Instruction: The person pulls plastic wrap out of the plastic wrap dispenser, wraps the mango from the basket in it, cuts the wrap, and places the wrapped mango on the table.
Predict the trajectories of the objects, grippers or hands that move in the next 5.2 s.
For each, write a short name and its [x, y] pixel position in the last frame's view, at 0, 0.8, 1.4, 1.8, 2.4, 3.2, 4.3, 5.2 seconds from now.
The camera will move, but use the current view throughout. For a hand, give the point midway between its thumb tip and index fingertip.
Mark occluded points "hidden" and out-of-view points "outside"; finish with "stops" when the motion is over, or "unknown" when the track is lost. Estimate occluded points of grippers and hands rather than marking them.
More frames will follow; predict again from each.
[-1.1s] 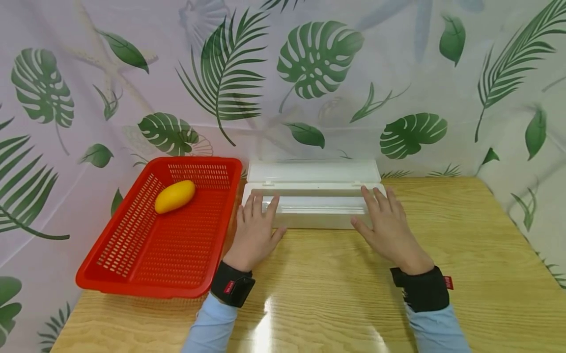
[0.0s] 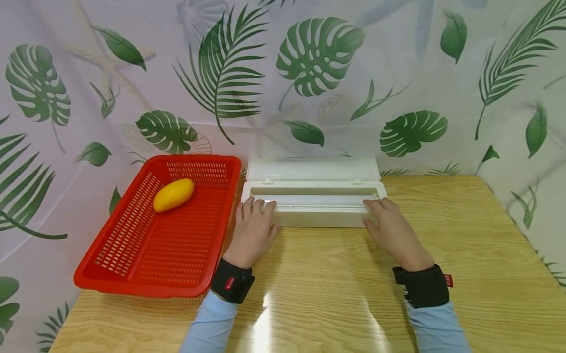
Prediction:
left hand: [285, 211] [278, 205] [277, 206] [278, 206] [276, 205] [273, 201] stops
right hand: [366, 208] [365, 207] [364, 206] [365, 203] [368, 202] [371, 202] stops

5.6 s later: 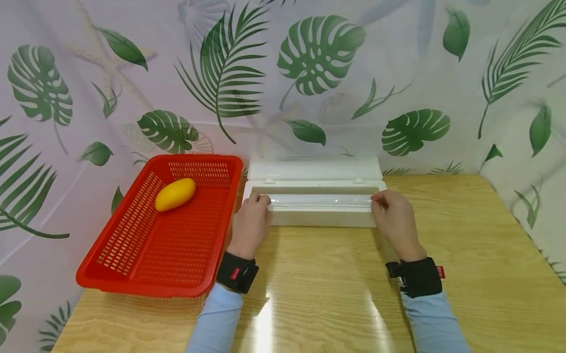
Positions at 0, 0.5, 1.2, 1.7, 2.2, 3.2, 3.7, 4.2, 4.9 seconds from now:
left hand: [279, 204] [275, 199] [274, 197] [274, 195] [274, 193] [273, 188] stops
right hand: [374, 199] [374, 197] [376, 194] [378, 193] [378, 189] [381, 187] [381, 187] [383, 188] [386, 186]

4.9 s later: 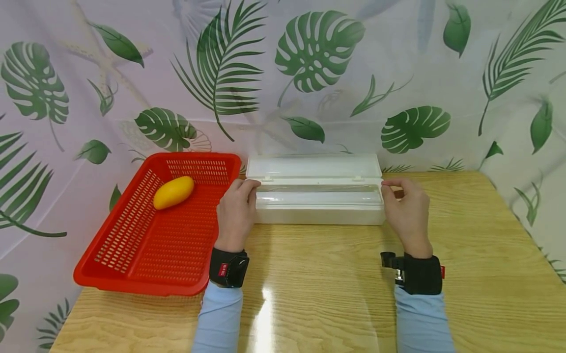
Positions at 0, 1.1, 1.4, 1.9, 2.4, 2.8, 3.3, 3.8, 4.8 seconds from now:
right hand: [385, 184] [387, 182] [388, 181] [389, 180] [391, 179] [393, 178] [394, 178] stops

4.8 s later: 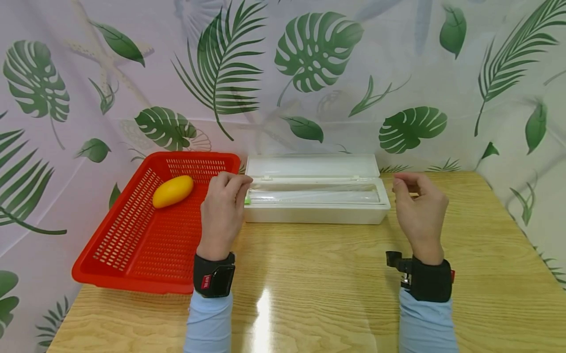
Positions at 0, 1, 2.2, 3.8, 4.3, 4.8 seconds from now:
right hand: [396, 177] [399, 176] [402, 174] [409, 174] stops

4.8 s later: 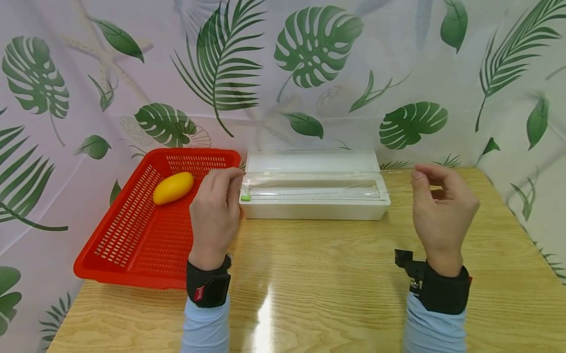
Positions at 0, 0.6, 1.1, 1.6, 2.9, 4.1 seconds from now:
clear plastic wrap sheet: [322, 181] [323, 181] [323, 182] [324, 182] [325, 184] [324, 207]
left hand: [254, 176] [254, 176] [252, 177] [251, 178] [248, 179] [243, 210]
right hand: [414, 169] [416, 169] [419, 170] [422, 170] [429, 170] [430, 201]

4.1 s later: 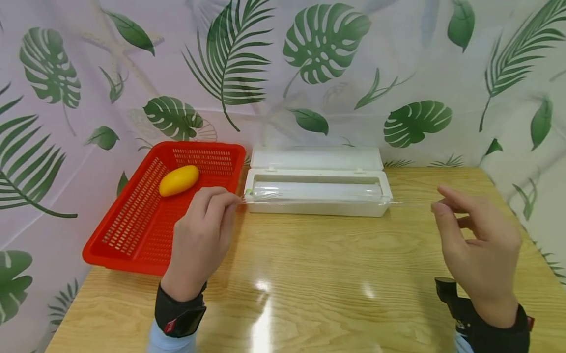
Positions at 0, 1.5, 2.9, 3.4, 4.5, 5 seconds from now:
clear plastic wrap sheet: [329, 200] [321, 248] [318, 249] stops
left hand: [250, 201] [259, 284] unknown
right hand: [433, 196] [383, 294] [379, 294] [389, 273] [382, 261] [383, 261]

